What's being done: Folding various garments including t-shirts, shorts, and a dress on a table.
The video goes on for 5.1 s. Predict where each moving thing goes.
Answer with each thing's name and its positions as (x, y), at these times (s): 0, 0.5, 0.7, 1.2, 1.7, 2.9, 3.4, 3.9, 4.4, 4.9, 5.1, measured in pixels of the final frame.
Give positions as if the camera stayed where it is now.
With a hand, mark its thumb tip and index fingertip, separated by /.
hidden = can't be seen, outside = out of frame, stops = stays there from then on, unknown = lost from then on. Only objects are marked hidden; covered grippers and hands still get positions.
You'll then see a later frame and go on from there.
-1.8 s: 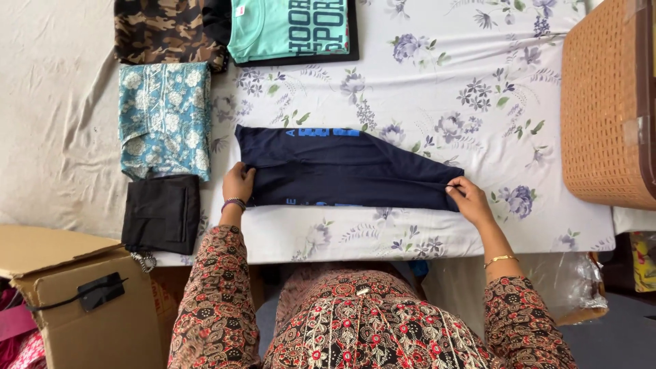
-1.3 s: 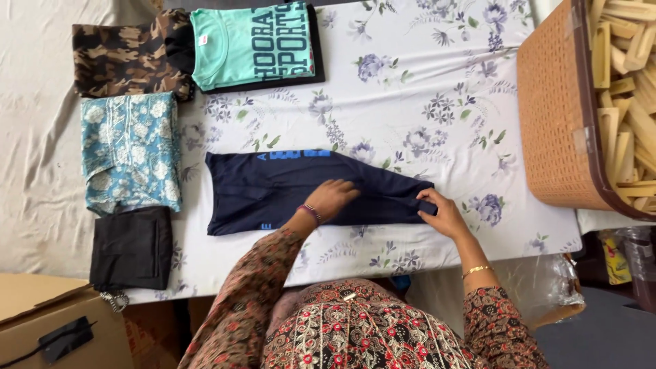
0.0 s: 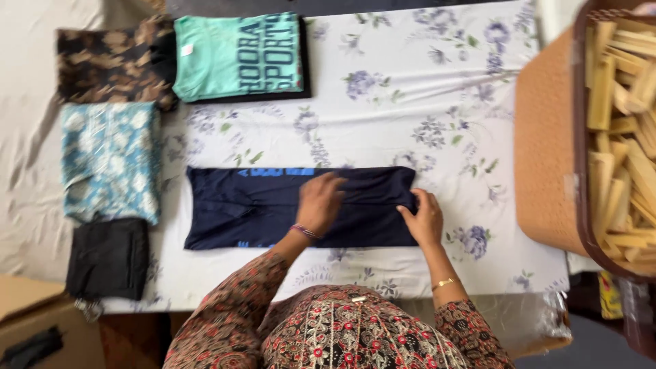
navy t-shirt with blue lettering: (302, 207) (293, 213) (293, 216) (277, 221) (181, 248) (217, 222) (204, 227) (204, 252) (226, 242) (203, 200) (195, 126)
left hand: (341, 193)/(341, 179) (207, 212)/(201, 215) (203, 206)/(199, 209) (316, 226)/(314, 198) (201, 197)/(241, 188) (229, 195)/(220, 172) (214, 271)/(204, 235) (196, 246)/(198, 230) (220, 229)/(194, 200) (206, 193)/(193, 159) (199, 134)/(184, 97)
right hand: (399, 207)/(415, 187) (399, 213)/(398, 188) (403, 212)/(403, 184) (404, 213)/(406, 180) (239, 237)/(256, 178) (275, 203)/(281, 174) (303, 256)/(290, 237) (297, 207)/(295, 207) (303, 212)/(319, 182) (292, 199)/(303, 154) (280, 141)/(289, 92)

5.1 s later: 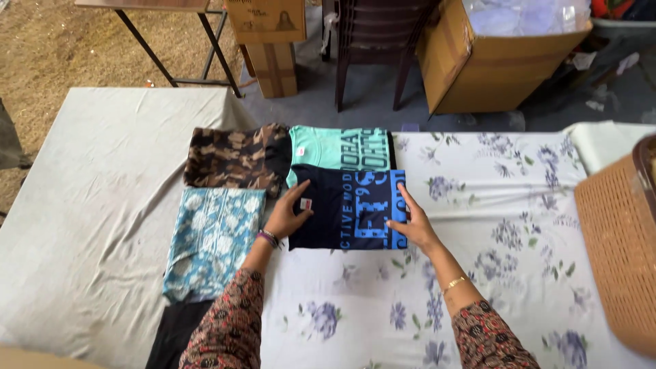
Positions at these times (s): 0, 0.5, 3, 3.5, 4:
navy t-shirt with blue lettering: (348, 208) (342, 147) (341, 154) stops
red and blue floral dress: hidden hidden hidden (390, 309) (480, 329)
left hand: (310, 212)/(307, 180) (297, 166)/(292, 142) unknown
right hand: (386, 226)/(397, 186) (379, 171)/(383, 144) unknown

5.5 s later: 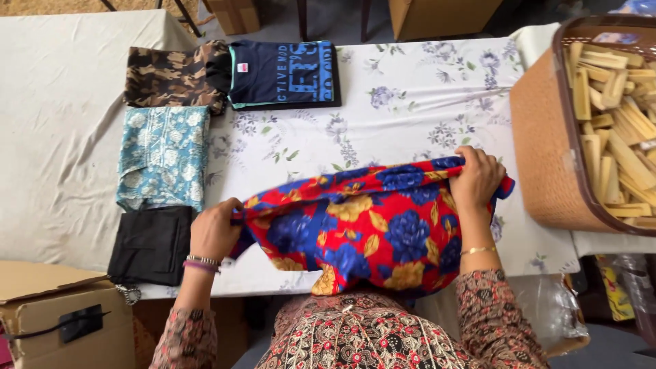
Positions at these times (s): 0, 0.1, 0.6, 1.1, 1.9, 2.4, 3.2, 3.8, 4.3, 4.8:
red and blue floral dress: (364, 225) (359, 220) (333, 200) (329, 203) (325, 178) (329, 179) (331, 188) (328, 170) (326, 171) (324, 179)
left hand: (239, 221)/(240, 208) (234, 213)/(233, 200) (245, 185)/(231, 166) (271, 154)/(272, 155) (267, 176)/(260, 155) (231, 217)/(226, 196) (207, 227)/(207, 221) (211, 192)/(204, 196) (293, 213)/(301, 205) (341, 195)/(344, 181)
right hand: (458, 163)/(458, 153) (447, 159)/(444, 147) (389, 144)/(395, 117) (414, 167)/(414, 161) (385, 159)/(396, 135) (402, 256)/(422, 250) (453, 243)/(447, 233) (438, 195)/(439, 187) (418, 182)/(426, 166) (381, 173)/(374, 164)

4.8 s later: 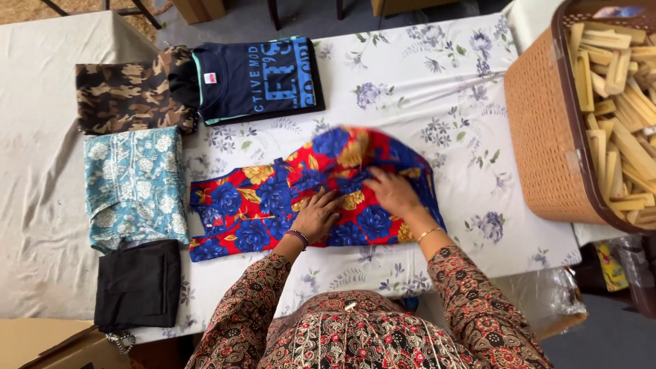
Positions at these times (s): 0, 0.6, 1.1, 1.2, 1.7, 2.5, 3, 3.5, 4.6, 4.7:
red and blue floral dress: (318, 200) (321, 202) (319, 200) (320, 197) (316, 201) (322, 214) (310, 209) (317, 211) (382, 204) (388, 201)
left hand: (337, 216)/(339, 199) (242, 191)/(222, 170) (240, 198)/(232, 192) (239, 199)/(232, 192) (225, 215)/(225, 208) (197, 210)/(195, 208) (200, 214)/(194, 206) (213, 217)/(175, 230) (387, 186)/(387, 184) (405, 189)/(403, 176)
right hand: (377, 187)/(369, 177) (362, 167)/(384, 150) (366, 153)/(383, 141) (379, 149)/(382, 139) (426, 213)/(421, 201) (411, 168)/(416, 153) (423, 156)/(432, 143) (312, 211)/(314, 183) (433, 181)/(403, 175) (453, 183)/(422, 178)

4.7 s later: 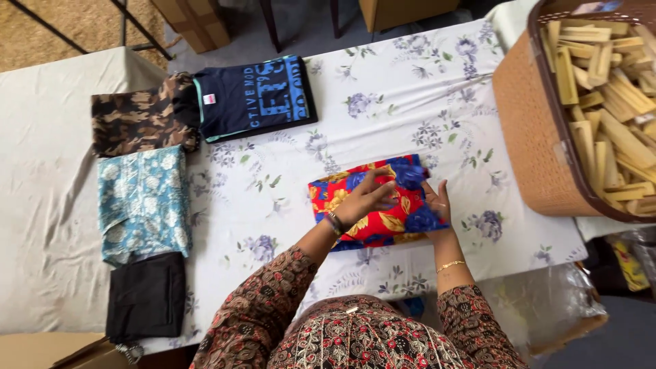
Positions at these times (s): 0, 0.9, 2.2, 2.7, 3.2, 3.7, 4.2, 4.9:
red and blue floral dress: (376, 202) (370, 193) (383, 195) (379, 189) (371, 205) (364, 222) (238, 242) (110, 187)
left hand: (386, 186)/(386, 175) (360, 235)/(362, 204) (333, 184)/(330, 179) (356, 211)/(356, 189) (338, 220)/(322, 198) (327, 246)/(317, 215) (242, 282)/(218, 267) (150, 232)/(114, 230)
right hand: (442, 180)/(412, 177) (417, 215)/(430, 181) (422, 192)/(420, 184) (360, 190)/(360, 170) (392, 179)/(404, 159) (393, 203)/(397, 193) (249, 190)/(241, 187) (112, 162)/(104, 152)

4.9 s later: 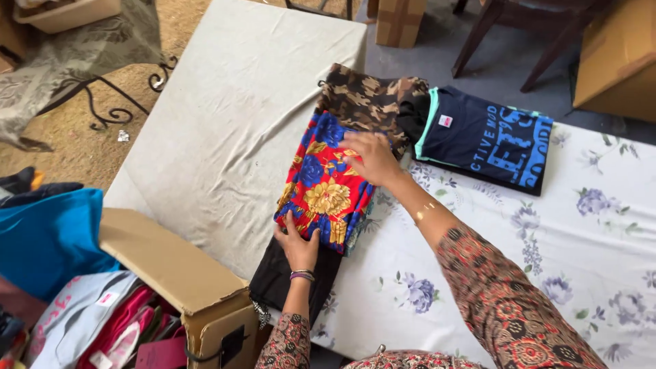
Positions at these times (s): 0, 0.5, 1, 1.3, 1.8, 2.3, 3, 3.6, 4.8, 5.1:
red and blue floral dress: (328, 182) (333, 185) (337, 201) stops
light gray shirt with pink print: (77, 316) (77, 316) (77, 316) (77, 316) (81, 297) (214, 353) outside outside outside outside
left hand: (316, 229)/(289, 210) (324, 245)/(303, 226) (256, 323)/(232, 313) outside (68, 325)/(42, 333) (129, 293)/(127, 275) outside outside outside outside
right hand: (344, 160)/(340, 146) outside unknown

